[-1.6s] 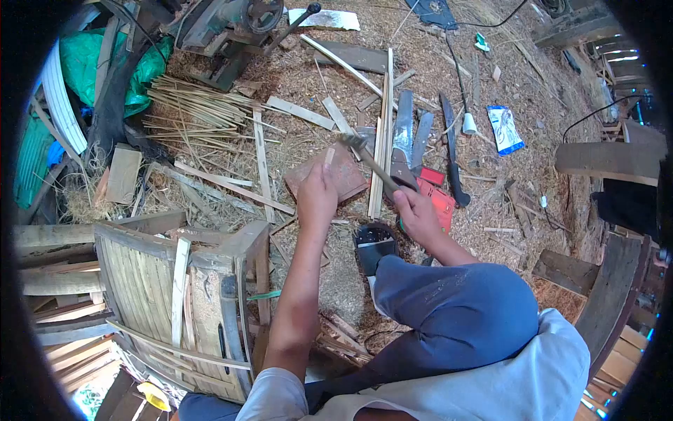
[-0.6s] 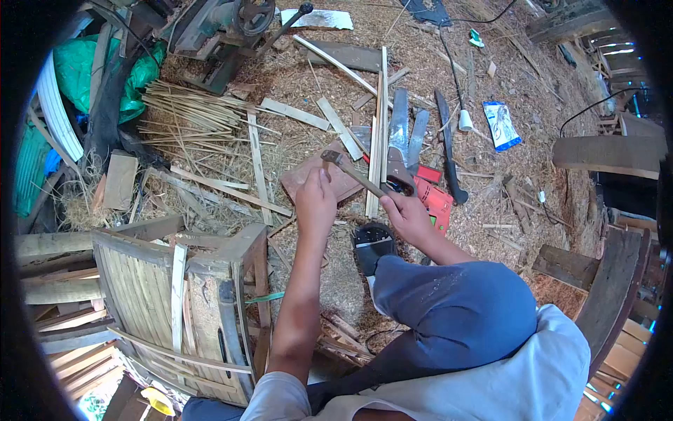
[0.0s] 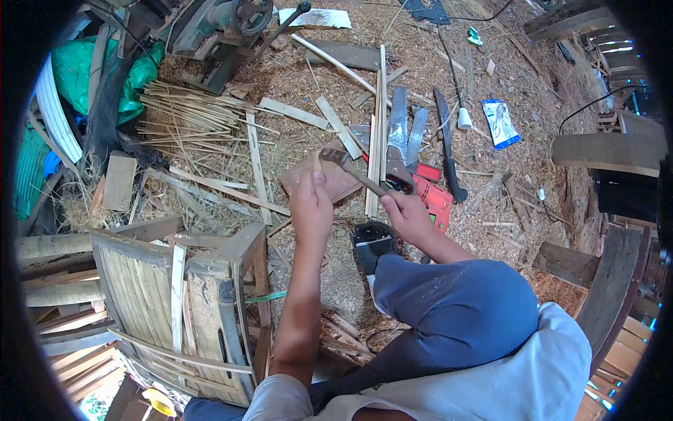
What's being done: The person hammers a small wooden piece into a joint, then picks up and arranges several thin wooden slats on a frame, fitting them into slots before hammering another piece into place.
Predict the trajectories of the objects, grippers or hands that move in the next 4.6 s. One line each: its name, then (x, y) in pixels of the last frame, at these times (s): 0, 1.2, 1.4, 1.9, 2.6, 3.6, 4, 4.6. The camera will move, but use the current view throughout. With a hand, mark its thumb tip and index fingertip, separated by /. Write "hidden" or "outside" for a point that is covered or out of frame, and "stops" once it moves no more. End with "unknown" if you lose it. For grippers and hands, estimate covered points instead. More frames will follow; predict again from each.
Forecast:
hammer with wooden handle: (362, 178) (386, 173) (385, 175) (383, 182) (381, 185) (386, 181) (387, 168) (343, 168)
long thin wooden slat: (317, 165) (307, 225) (304, 217) (298, 220) (311, 234) (311, 234) (301, 232) (286, 183)
left hand: (317, 173)/(320, 179) (349, 173)/(346, 169) (347, 175)/(344, 171) (347, 179)/(343, 173) (350, 182)/(348, 176) (351, 181)/(348, 175) (336, 175)/(332, 171) (279, 191)/(283, 186)
right hand: (385, 198)/(393, 209) (399, 197)/(399, 212) (399, 197)/(401, 213) (398, 204)/(401, 214) (397, 207)/(404, 217) (402, 205)/(408, 213) (401, 193)/(404, 197) (364, 194)/(367, 180)

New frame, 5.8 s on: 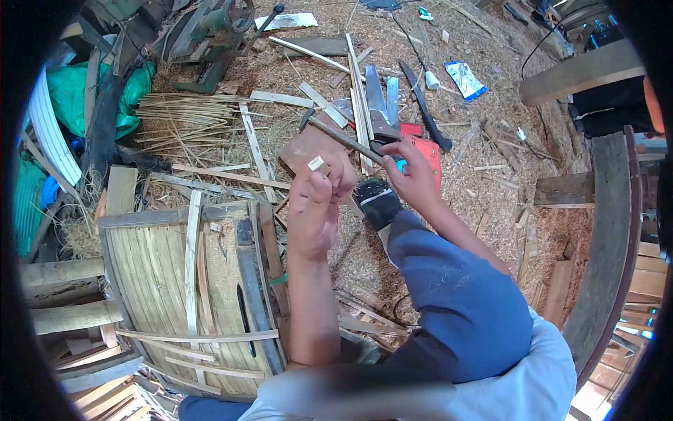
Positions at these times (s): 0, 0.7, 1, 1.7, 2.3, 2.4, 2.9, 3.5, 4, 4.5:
hammer with wooden handle: (346, 141) (347, 136) (336, 136) (354, 150) (348, 144) (350, 146) (348, 144) (347, 144) (347, 147) (347, 127)
long thin wooden slat: (334, 185) (366, 185) (318, 161) (319, 148) stops
left hand: (312, 172)/(332, 185) (326, 145)/(345, 166) (315, 146)/(319, 150) (320, 147)/(316, 147) (320, 146)/(317, 148) (320, 146)/(316, 147) (319, 146)/(317, 147) stops
right hand: (386, 160)/(386, 152) (374, 150)/(373, 141) (356, 154)/(360, 146) (381, 169)/(370, 149) (379, 166)/(364, 144) (379, 164)/(364, 143) (379, 164)/(365, 144) (378, 166)/(363, 144) (377, 165)/(363, 145) (373, 148)/(362, 131)

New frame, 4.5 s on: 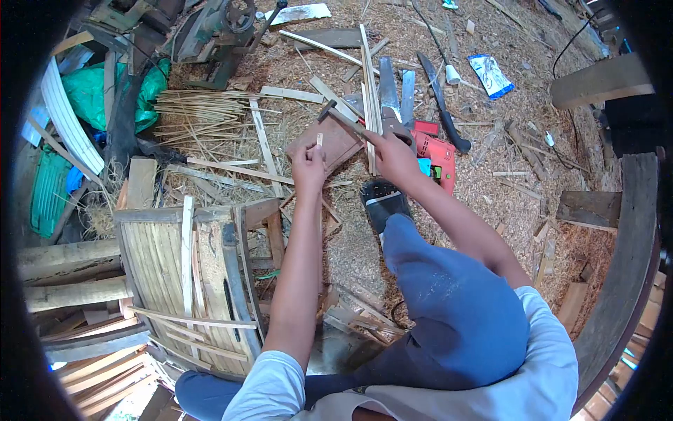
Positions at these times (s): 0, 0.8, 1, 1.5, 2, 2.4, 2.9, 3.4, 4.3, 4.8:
hammer with wooden handle: (352, 125) (340, 188) stops
long thin wooden slat: (320, 144) (102, 374) (112, 377) (147, 366) (156, 319) (138, 314) (144, 344) (148, 363) (151, 383) (148, 373)
short wooden slat with holes: (184, 356) (184, 356) (184, 356) (184, 356) (162, 344) (141, 354) (153, 359) (156, 370) (157, 372) (164, 382)
right hand: (377, 149)/(365, 131) (158, 386)/(132, 346) (140, 395)/(135, 378) (157, 379)/(148, 357) (167, 333)/(162, 309) (146, 329)/(141, 304) (154, 355)/(146, 338) (156, 370)/(144, 356) (158, 387)/(144, 378) (153, 376)/(141, 370)

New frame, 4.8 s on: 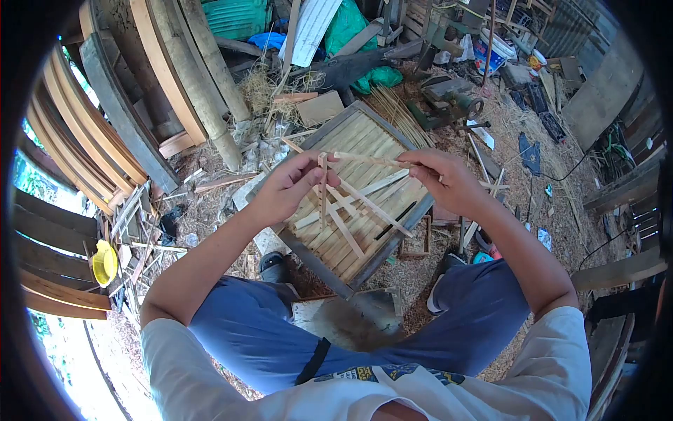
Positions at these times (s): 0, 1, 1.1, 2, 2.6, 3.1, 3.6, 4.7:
long thin wooden slat: (407, 165) (416, 161) (415, 174) (422, 184) (421, 173) (428, 163) (423, 164) (411, 178)
short wooden slat with holes: (323, 189) (325, 195) (334, 209) (344, 244) (337, 201) (311, 172) (306, 180) (356, 237)
left hand: (322, 172)/(334, 168) (338, 208)/(322, 192) (347, 220)/(330, 206) (334, 213)/(323, 193) (338, 222)/(341, 219) (320, 194)/(333, 188) (303, 201)/(317, 200) (357, 240)/(363, 235)
right hand: (413, 170)/(401, 159) (429, 168)/(414, 155) (429, 179)/(414, 169) (432, 187)/(421, 183) (433, 176)/(422, 169) (440, 167)/(429, 157) (433, 166)/(422, 158) (399, 181)/(413, 186)

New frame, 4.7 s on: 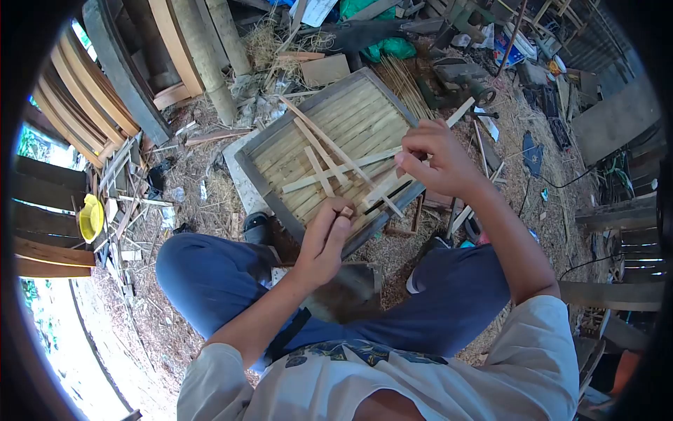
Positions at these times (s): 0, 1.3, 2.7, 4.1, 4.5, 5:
long thin wooden slat: (412, 159) (406, 170) (403, 166) (398, 169) (401, 169) (392, 170)
short wooden slat with holes: (345, 213) (349, 225) (331, 211) (326, 217) (327, 215) (317, 217)
left hand: (345, 217)/(353, 211) (349, 224)/(357, 221) (332, 211)/(329, 202) (339, 220)/(324, 209) (334, 215)/(325, 203) (320, 219)/(312, 215)
right hand: (400, 160)/(414, 168) (389, 178)/(406, 183) (376, 173)/(398, 178) (370, 177)/(396, 181) (371, 176)/(399, 182) (367, 194)/(381, 172)

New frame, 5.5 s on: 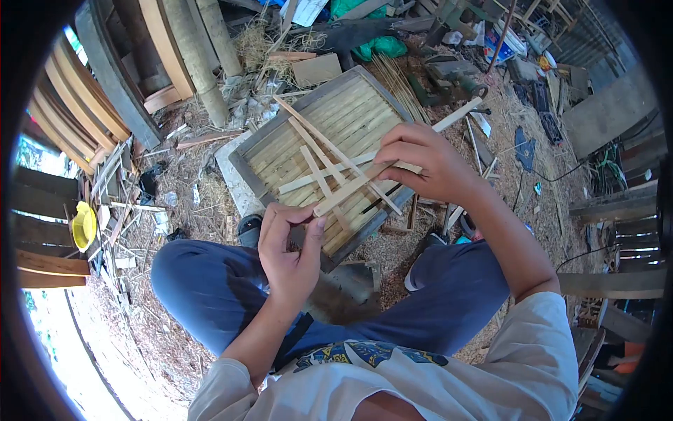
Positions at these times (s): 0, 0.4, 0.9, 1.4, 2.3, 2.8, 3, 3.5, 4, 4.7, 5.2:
long thin wooden slat: (390, 160) (391, 166) (390, 166) (392, 166) (394, 166) (393, 168) (392, 169) (391, 168) (389, 164) (397, 163) (445, 151)
short wooden slat with holes: (314, 217) (323, 217) (323, 220) (325, 221) (326, 223) (325, 226) (323, 227) (322, 227) (318, 225) (332, 239) (384, 230)
left hand: (320, 219)/(310, 214) (323, 224)/(315, 213) (327, 224)/(315, 214) (332, 225)/(317, 216) (334, 228)/(321, 215) (333, 229)/(320, 220) (334, 230)/(321, 219) (332, 229)/(320, 217) (328, 225)/(314, 222) (323, 223)/(314, 223) (360, 198)/(351, 193)
right hand: (385, 177)/(382, 164) (389, 180)/(382, 166) (389, 180)/(383, 166) (391, 180)/(384, 167) (392, 181)/(385, 167) (389, 183)/(386, 170) (388, 182)/(384, 171) (388, 183)/(381, 170) (388, 180)/(378, 162) (479, 144)/(478, 132) (482, 191)/(480, 187)

